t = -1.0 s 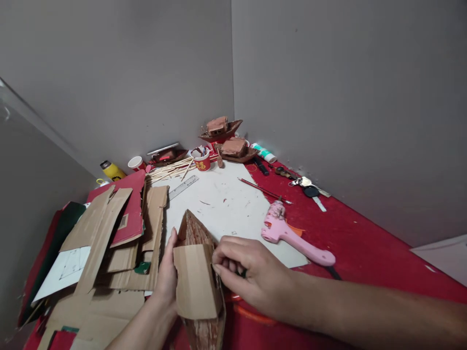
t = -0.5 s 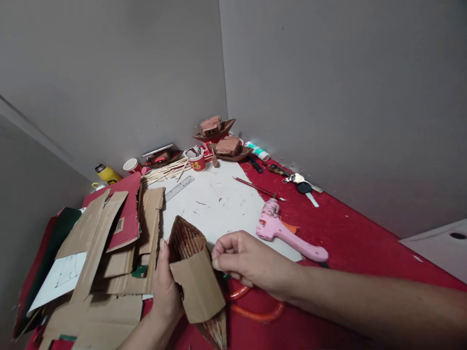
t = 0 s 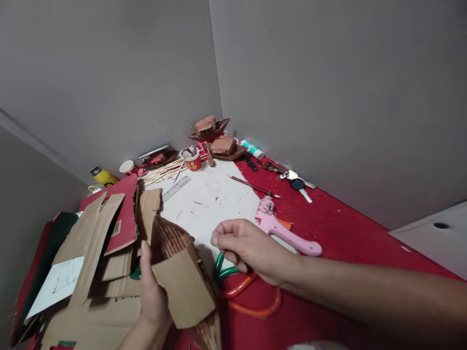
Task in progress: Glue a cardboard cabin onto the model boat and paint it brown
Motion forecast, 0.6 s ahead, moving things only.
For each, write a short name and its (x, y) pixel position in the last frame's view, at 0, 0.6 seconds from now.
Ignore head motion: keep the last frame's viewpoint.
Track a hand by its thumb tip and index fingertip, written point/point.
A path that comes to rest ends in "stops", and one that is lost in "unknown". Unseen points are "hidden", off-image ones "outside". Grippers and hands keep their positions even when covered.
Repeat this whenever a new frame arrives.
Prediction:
model boat with cardboard cabin: (185, 285) (167, 266)
left hand: (150, 239)/(178, 234) (148, 229)/(172, 230)
right hand: (213, 245)/(216, 247) (281, 238)/(288, 234)

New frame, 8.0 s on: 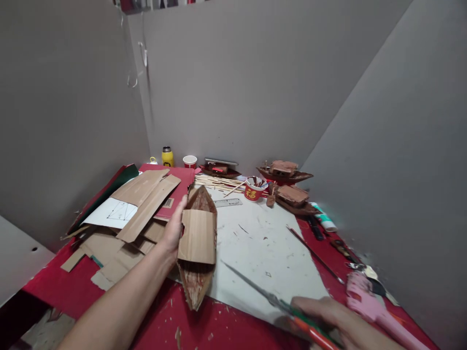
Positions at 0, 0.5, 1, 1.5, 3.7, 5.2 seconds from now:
model boat with cardboard cabin: (198, 241) (213, 254) (236, 299) (238, 301) (219, 256) (233, 224)
scissors with green and orange handles: (288, 309) (280, 259) (340, 267) stops
left hand: (188, 198)/(209, 212) (200, 207)/(213, 211) (221, 241)/(227, 233) (231, 242)/(247, 244) (212, 221)/(224, 228) (225, 234)/(218, 206)
right hand: (293, 325)/(297, 319) (285, 265)/(288, 261) (239, 279)/(238, 274) (240, 279)/(240, 293) (270, 256)/(266, 254) (242, 239)/(240, 236)

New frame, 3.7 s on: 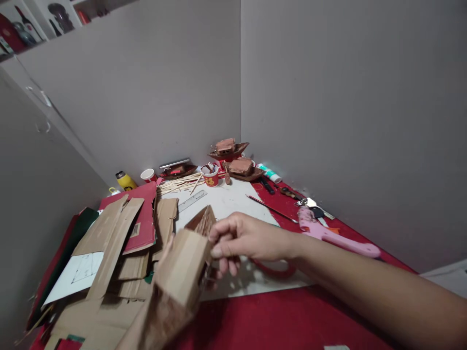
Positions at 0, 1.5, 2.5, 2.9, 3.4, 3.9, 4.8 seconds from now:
model boat with cardboard cabin: (181, 272) (191, 231) (187, 229) (188, 228) (188, 227) (181, 225) (195, 226)
left hand: (173, 238)/(189, 236) (187, 244)/(173, 220) (189, 249)/(179, 226) (192, 250)/(185, 227) (192, 249)/(178, 228) (181, 246)/(169, 226) (170, 247)/(154, 226)
right hand: (209, 254)/(212, 250) (202, 240)/(201, 238) (199, 241)/(206, 248) (206, 236)/(209, 247) (205, 243)/(209, 255) (216, 248)/(204, 248) (220, 218)/(201, 210)

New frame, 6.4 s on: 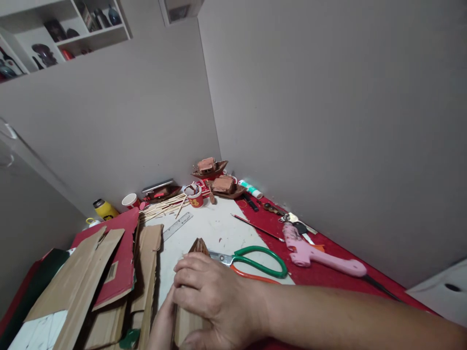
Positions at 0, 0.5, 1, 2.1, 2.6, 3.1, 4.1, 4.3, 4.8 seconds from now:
model boat with cardboard cabin: (189, 316) (192, 308) (183, 311) (184, 291) (173, 272) (177, 269) (206, 325) (213, 326) (221, 338)
right hand: outside/(178, 309) (179, 342)/(180, 298) (182, 339)/(170, 300) (194, 251)/(184, 229) (188, 283)/(190, 238) (199, 271)/(183, 270) (224, 293)/(216, 290) (221, 293)/(221, 297) (235, 301)/(235, 313)

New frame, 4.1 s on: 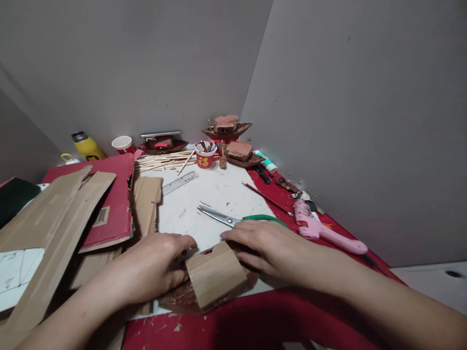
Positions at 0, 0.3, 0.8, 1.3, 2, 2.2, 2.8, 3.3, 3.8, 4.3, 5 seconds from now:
model boat with cardboard cabin: (215, 278) (218, 278) (226, 289) (225, 283) (213, 250) (204, 238) (200, 222) (194, 212) (212, 231) (229, 240) (229, 239)
scissors with green and orange handles: (241, 222) (241, 222) (241, 222) (241, 222) (241, 222) (241, 222) (246, 226) (248, 224) (261, 205) stops
left hand: (182, 272)/(199, 260) (186, 263)/(199, 265) (195, 272)/(211, 272) (195, 269)/(204, 275) (184, 250)/(197, 251) (193, 245)/(202, 244) (197, 229)/(199, 224) (187, 221)/(189, 209) (200, 242)/(208, 222) (221, 249)/(223, 228) (208, 233)/(213, 233)
right hand: (236, 251)/(225, 247) (231, 250)/(227, 253) (241, 258)/(242, 268) (233, 252)/(234, 261) (245, 220)/(235, 205) (252, 212)/(244, 196) (248, 230)/(240, 220) (267, 233)/(248, 219) (255, 219)/(247, 201) (240, 220)/(231, 215) (245, 213)/(253, 237)

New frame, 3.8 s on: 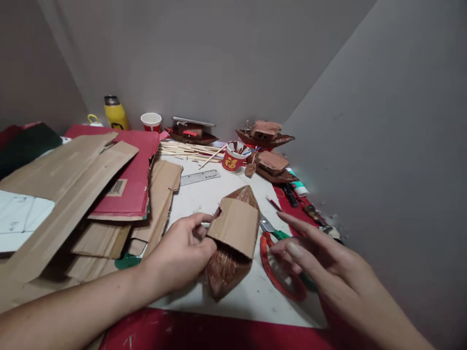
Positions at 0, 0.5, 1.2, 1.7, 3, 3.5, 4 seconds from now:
model boat with cardboard cabin: (233, 236) (251, 253) (257, 253) (264, 257) (306, 313) (253, 303) (234, 241)
left hand: (219, 245)/(229, 226) (248, 261)/(247, 237) (236, 239)/(238, 240) (239, 239)/(234, 243) (231, 238)/(237, 243) (228, 238)/(229, 241) (207, 214)/(199, 206)
right hand: (287, 239)/(276, 216) (271, 235)/(252, 225) (284, 230)/(279, 258) (293, 225)/(283, 255) (310, 257)/(302, 279) (297, 249)/(256, 228) (268, 255)/(253, 228)

